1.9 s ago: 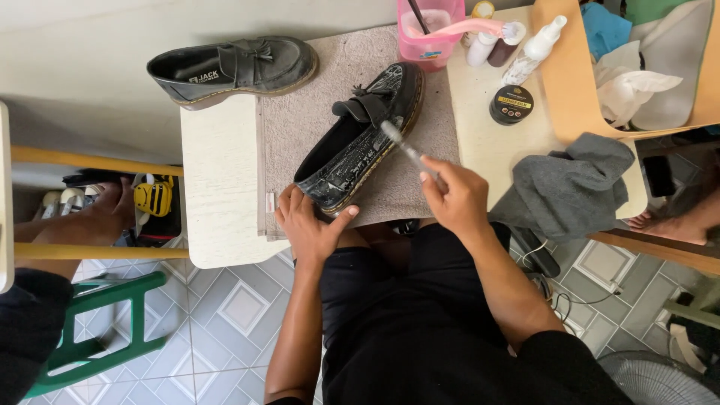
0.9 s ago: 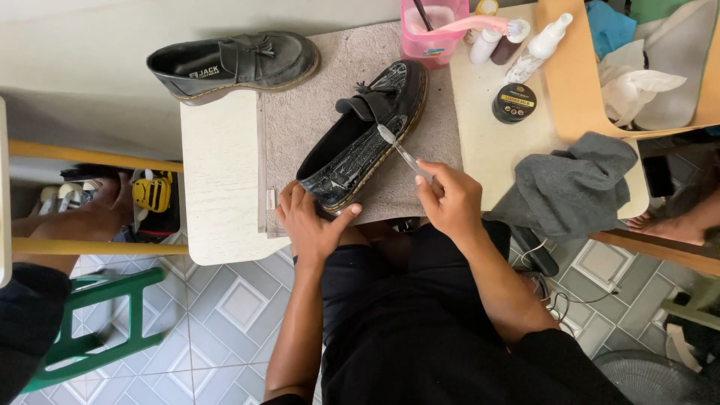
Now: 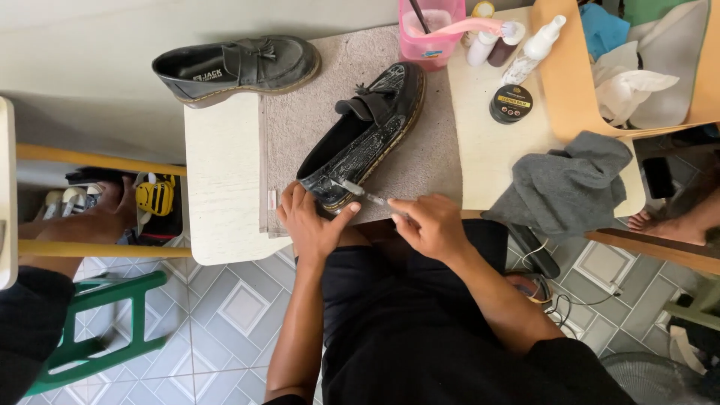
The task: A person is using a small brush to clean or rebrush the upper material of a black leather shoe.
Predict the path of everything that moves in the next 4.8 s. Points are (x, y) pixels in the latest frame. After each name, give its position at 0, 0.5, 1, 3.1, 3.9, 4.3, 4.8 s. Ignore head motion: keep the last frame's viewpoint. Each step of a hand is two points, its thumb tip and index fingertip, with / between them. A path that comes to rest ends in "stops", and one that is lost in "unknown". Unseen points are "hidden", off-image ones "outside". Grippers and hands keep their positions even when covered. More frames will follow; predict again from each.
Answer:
black leather tassel loafer: (362, 137) (361, 138) (363, 137) (358, 110) stops
clear toothbrush: (374, 198) (377, 195) (363, 191) hidden (405, 169) (397, 174) (374, 192)
left hand: (359, 208)/(325, 199) (357, 207)/(323, 198) (359, 207)/(323, 197) (326, 79)/(323, 66) (309, 105)/(309, 110) stops
right hand: (405, 208)/(396, 195) (399, 200)/(392, 187) (385, 200)/(378, 187) (515, 4)/(505, 24) (425, 171)/(423, 165) (417, 179)/(414, 173) (388, 201)/(385, 197)

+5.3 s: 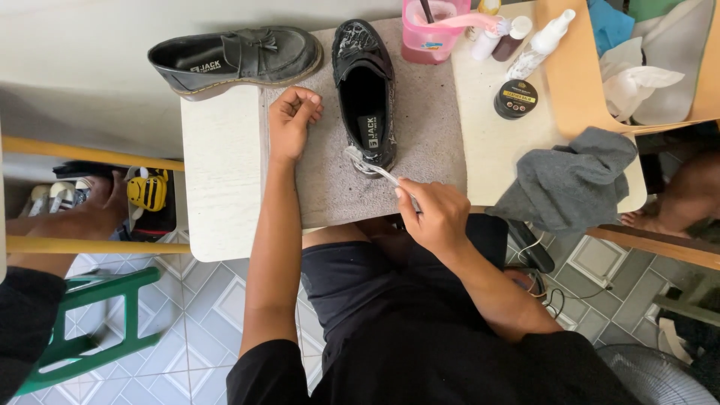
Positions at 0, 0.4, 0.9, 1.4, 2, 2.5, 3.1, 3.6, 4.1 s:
clear toothbrush: (385, 174) (391, 175) (410, 173) (420, 149) (421, 135) (422, 136) (425, 130) stops
right hand: (402, 189)/(398, 182) (409, 188)/(405, 182) (429, 175)/(422, 170) (436, 146)/(432, 144) (437, 126)/(432, 122) (434, 127)/(429, 125) (439, 121)/(435, 118) (442, 120)/(439, 117) (445, 123)/(445, 118)

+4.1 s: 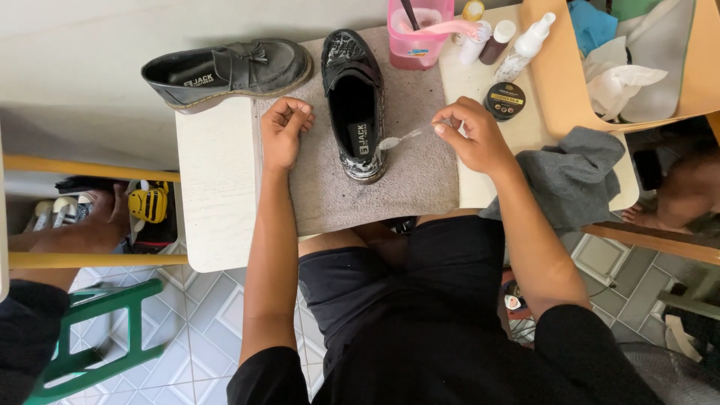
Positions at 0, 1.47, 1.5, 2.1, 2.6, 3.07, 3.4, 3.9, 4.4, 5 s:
clear toothbrush: (419, 132) (373, 196) (369, 201) (372, 201) (379, 188) (381, 190) (380, 174) (379, 184) (379, 177) (410, 132)
right hand: (434, 126)/(434, 122) (376, 218)/(366, 229) (374, 224)/(364, 236) (376, 223)/(367, 235) (383, 209)/(376, 222) (384, 211)/(376, 223) (385, 194)/(378, 208) (384, 202)/(378, 217) (391, 195)/(387, 211) (429, 145)/(426, 170)

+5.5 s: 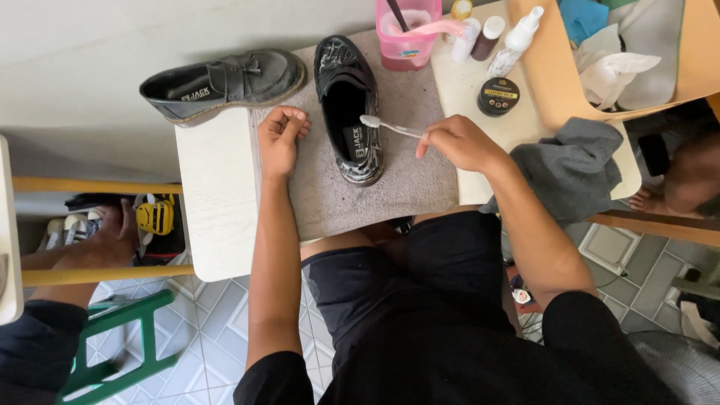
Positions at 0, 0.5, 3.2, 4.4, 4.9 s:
clear toothbrush: (405, 130) (394, 176) hidden (360, 176) (376, 148)
left hand: (302, 113)/(304, 116) (303, 115)/(305, 119) (245, 99)/(259, 127) (229, 132)/(241, 138) (231, 133)/(242, 139)
right hand: (424, 135)/(422, 157) (410, 186)/(409, 183) unknown

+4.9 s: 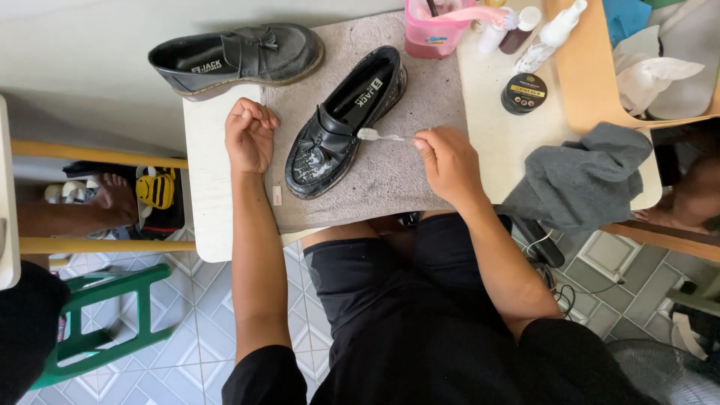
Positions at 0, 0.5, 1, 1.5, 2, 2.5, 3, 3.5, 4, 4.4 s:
clear toothbrush: (398, 137) (394, 139) (387, 141) (379, 154) (376, 162) (391, 146) (397, 130) (415, 111) (405, 123) (405, 114)
left hand: (247, 110)/(258, 117) (249, 110)/(259, 116) (248, 111)/(258, 117) (249, 111)/(258, 116) (248, 111)/(258, 116) (247, 111)/(257, 116) (246, 110)/(257, 116) (245, 110)/(255, 116) (240, 106)/(252, 114) (235, 102)/(249, 111)
right hand: (414, 144)/(411, 147) (409, 140)/(409, 141) (401, 140)/(402, 142) (392, 155)/(394, 156) (390, 157)/(390, 159) (411, 138)/(411, 142) (416, 125)/(415, 127) (424, 116)/(423, 122) stops

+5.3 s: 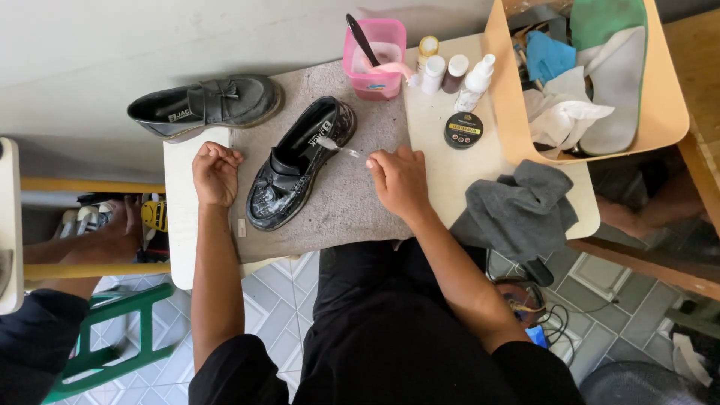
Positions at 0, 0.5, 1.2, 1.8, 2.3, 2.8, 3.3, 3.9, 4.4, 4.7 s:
black leather tassel loafer: (299, 163) (299, 163) (302, 164) (300, 165) (301, 164) (300, 166) (295, 157) (289, 148) stops
clear toothbrush: (351, 153) (362, 141) (367, 148) (362, 153) (408, 35) (407, 46) (374, 75) (329, 115) (334, 112) (327, 122)
left hand: (211, 152)/(221, 156) (242, 147)/(242, 151) (284, 172)/(282, 145) (287, 174)/(283, 158) (286, 174)/(274, 161) (280, 170)/(264, 160) (263, 155)/(252, 145) (255, 144)/(250, 135) stops
right hand: (374, 159)/(375, 162) (376, 150)/(378, 160) (378, 152)/(378, 162) (375, 153)/(378, 166) (437, 44)/(442, 55) (415, 28)/(423, 33) unknown

